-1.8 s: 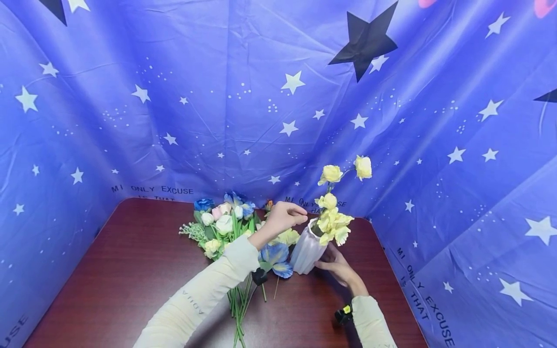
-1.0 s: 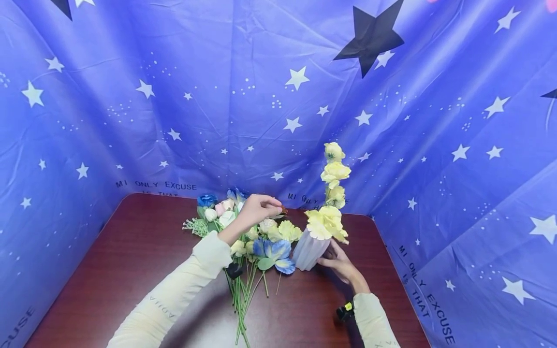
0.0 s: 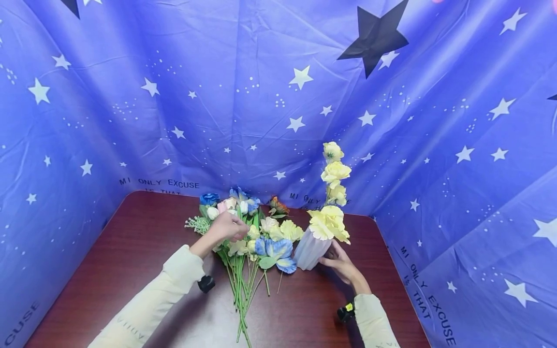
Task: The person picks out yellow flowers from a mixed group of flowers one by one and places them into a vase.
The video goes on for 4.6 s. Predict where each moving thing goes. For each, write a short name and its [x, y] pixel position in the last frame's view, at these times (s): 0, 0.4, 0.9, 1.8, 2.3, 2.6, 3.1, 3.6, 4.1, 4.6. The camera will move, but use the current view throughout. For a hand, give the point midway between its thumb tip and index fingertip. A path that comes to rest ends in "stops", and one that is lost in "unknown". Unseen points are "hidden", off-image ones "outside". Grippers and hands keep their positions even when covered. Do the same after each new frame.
yellow two-bloom flower stem: [236, 248] [236, 248] [236, 248] [230, 249] [232, 242] [233, 239] [231, 239] [232, 236] [238, 228] [240, 216]
left hand: [255, 231] [245, 249] [239, 261] [241, 269] [239, 261] [241, 254] [239, 251] [239, 248] [240, 239] [241, 227]

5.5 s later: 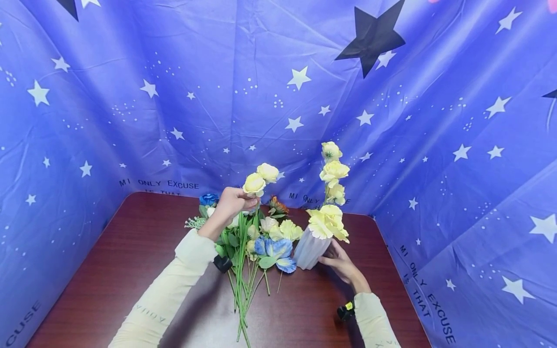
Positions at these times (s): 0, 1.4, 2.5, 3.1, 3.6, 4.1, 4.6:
yellow two-bloom flower stem: [259, 187] [289, 174] [298, 176] [299, 179] [307, 183] [312, 187] [315, 192]
left hand: [264, 200] [297, 188] [310, 186] [311, 189] [318, 194] [320, 201] [322, 204]

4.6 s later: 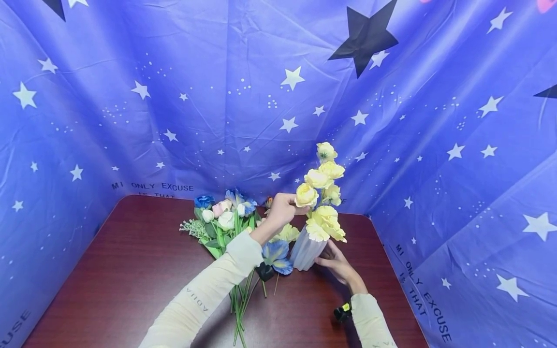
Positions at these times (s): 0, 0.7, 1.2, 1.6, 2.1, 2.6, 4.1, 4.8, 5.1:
yellow two-bloom flower stem: [310, 192] [313, 197] [317, 200] [317, 203] [321, 204] [319, 205] [315, 212] stops
left hand: [318, 205] [318, 212] [319, 217] [318, 221] [321, 221] [321, 220] [315, 219] [311, 219] [304, 221]

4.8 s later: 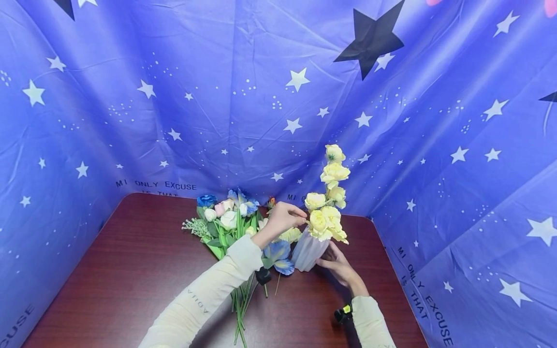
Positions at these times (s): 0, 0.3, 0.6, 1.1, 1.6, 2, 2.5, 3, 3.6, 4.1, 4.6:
left hand: [313, 220] [307, 222] [299, 226] [275, 241] [261, 254] [257, 262] [254, 262] [253, 266] [256, 272] [256, 269] [256, 267]

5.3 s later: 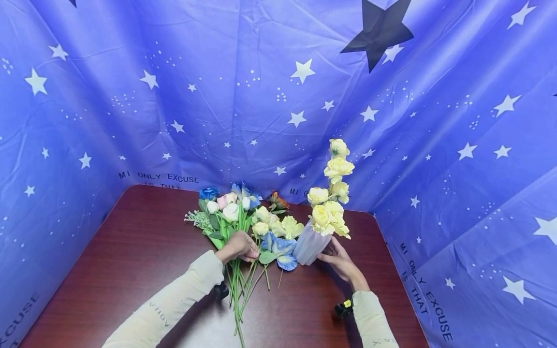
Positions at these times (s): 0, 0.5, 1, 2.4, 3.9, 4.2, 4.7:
yellow two-bloom flower stem: [260, 230] [265, 223] [266, 219] [292, 187] [283, 162] [285, 159] [292, 163]
left hand: [265, 256] [268, 247] [269, 244] [294, 213] [305, 183] [309, 180] [314, 185]

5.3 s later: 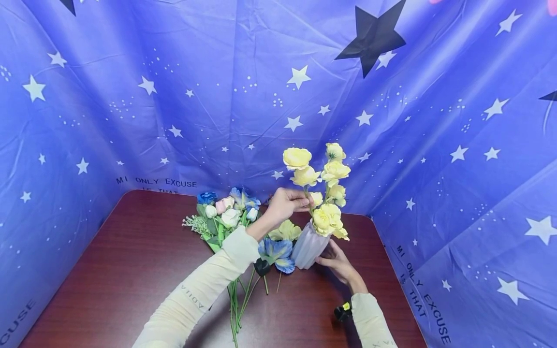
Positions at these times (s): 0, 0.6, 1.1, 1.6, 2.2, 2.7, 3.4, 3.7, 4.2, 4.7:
yellow two-bloom flower stem: [303, 178] [308, 180] [312, 186] [312, 188] [303, 184] [301, 183] [314, 198] stops
left hand: [319, 202] [323, 204] [324, 210] [325, 212] [319, 203] [312, 195] [320, 214] [321, 220] [319, 213] [318, 214]

